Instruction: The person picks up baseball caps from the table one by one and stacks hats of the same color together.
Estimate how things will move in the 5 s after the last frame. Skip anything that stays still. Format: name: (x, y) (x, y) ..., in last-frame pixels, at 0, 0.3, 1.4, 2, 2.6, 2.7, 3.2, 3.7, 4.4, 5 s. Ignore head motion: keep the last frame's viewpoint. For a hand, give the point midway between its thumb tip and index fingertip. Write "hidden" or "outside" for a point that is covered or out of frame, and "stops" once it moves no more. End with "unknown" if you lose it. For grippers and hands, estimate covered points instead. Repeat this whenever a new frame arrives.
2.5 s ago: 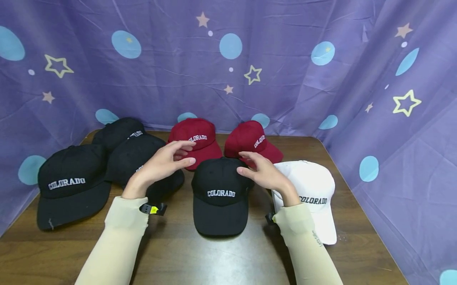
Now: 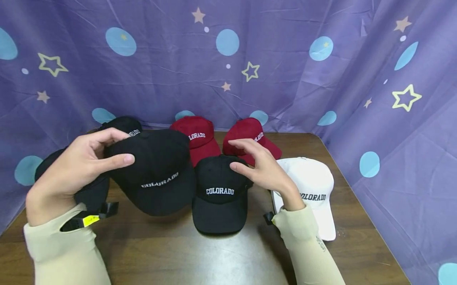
black Colorado baseball cap: (154, 171) (183, 188) (220, 198) (218, 193) stops
left hand: (129, 150) (156, 164) (198, 167) (199, 157) (201, 160) (201, 161) (202, 164) (203, 165) (192, 158) (148, 139)
right hand: (225, 155) (224, 155) (231, 165) (230, 163) (232, 167) (232, 167) (232, 167) (233, 167) (234, 162) (235, 155)

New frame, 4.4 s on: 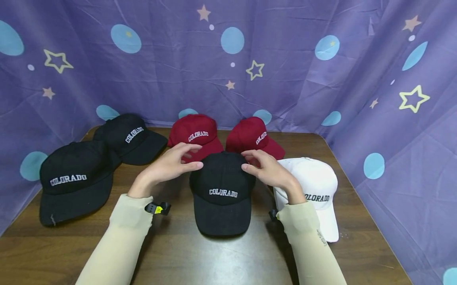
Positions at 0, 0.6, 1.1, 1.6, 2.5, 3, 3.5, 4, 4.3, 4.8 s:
black Colorado baseball cap: (76, 181) (76, 181) (76, 181) (81, 180) (96, 201) (121, 198) (164, 193) (203, 202) (218, 202) (226, 202)
left hand: (195, 157) (151, 137) (85, 128) (65, 146) (74, 171) (97, 164) (133, 165) (184, 171) (196, 165) (197, 170)
right hand: (237, 161) (238, 155) (236, 154) (233, 157) (234, 157) (233, 157) (231, 156) (225, 163) (231, 169) (240, 162)

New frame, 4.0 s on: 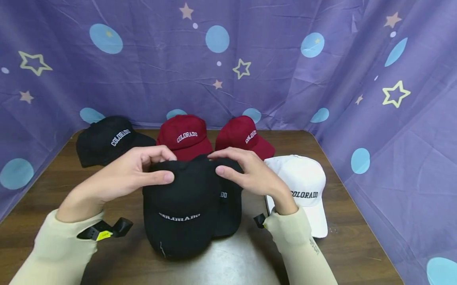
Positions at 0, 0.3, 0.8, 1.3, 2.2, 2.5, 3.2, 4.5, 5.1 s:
black Colorado baseball cap: (181, 207) (198, 205) (208, 205) (208, 196) stops
left hand: (168, 174) (180, 168) (182, 172) (186, 159) (192, 165) (191, 165) (188, 166) (188, 166) (177, 158)
right hand: (209, 165) (216, 171) (226, 162) (228, 157) (224, 165) (225, 166) (224, 164) stops

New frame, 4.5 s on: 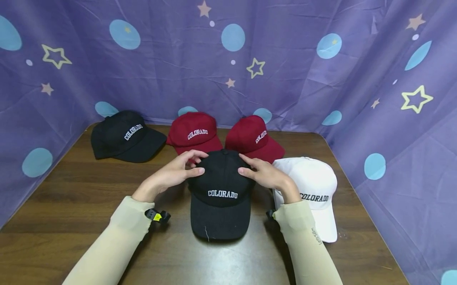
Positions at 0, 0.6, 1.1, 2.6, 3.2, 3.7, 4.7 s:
left hand: (200, 163) (189, 155) (140, 130) (94, 140) (90, 140) (100, 144) (102, 125)
right hand: (234, 163) (236, 160) (237, 156) (223, 158) stops

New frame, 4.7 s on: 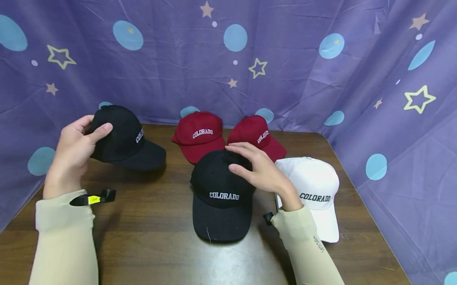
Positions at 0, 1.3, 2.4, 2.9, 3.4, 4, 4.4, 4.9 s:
black Colorado baseball cap: (126, 139) (196, 198) (223, 193) stops
left hand: (106, 124) (174, 165) (199, 159) (203, 161) stops
right hand: (223, 158) (225, 166) (242, 166) (244, 171) stops

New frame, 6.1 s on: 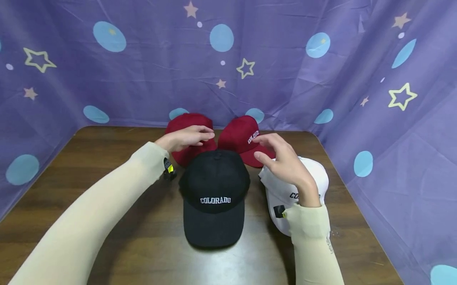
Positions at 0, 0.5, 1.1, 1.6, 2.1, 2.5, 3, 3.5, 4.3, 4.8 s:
red Colorado baseball cap: (244, 140) (244, 140) (247, 141) (228, 123) (200, 104) (183, 128) (168, 174) (157, 202) (122, 191) (117, 203)
left hand: (208, 135) (214, 135) (222, 138) (214, 104) (177, 75) (150, 90) (131, 127) (118, 154) (90, 149) (93, 165)
right hand: (250, 149) (252, 147) (252, 148) (252, 148) (253, 139) (238, 135) (208, 157) (191, 182) (152, 156) (142, 173)

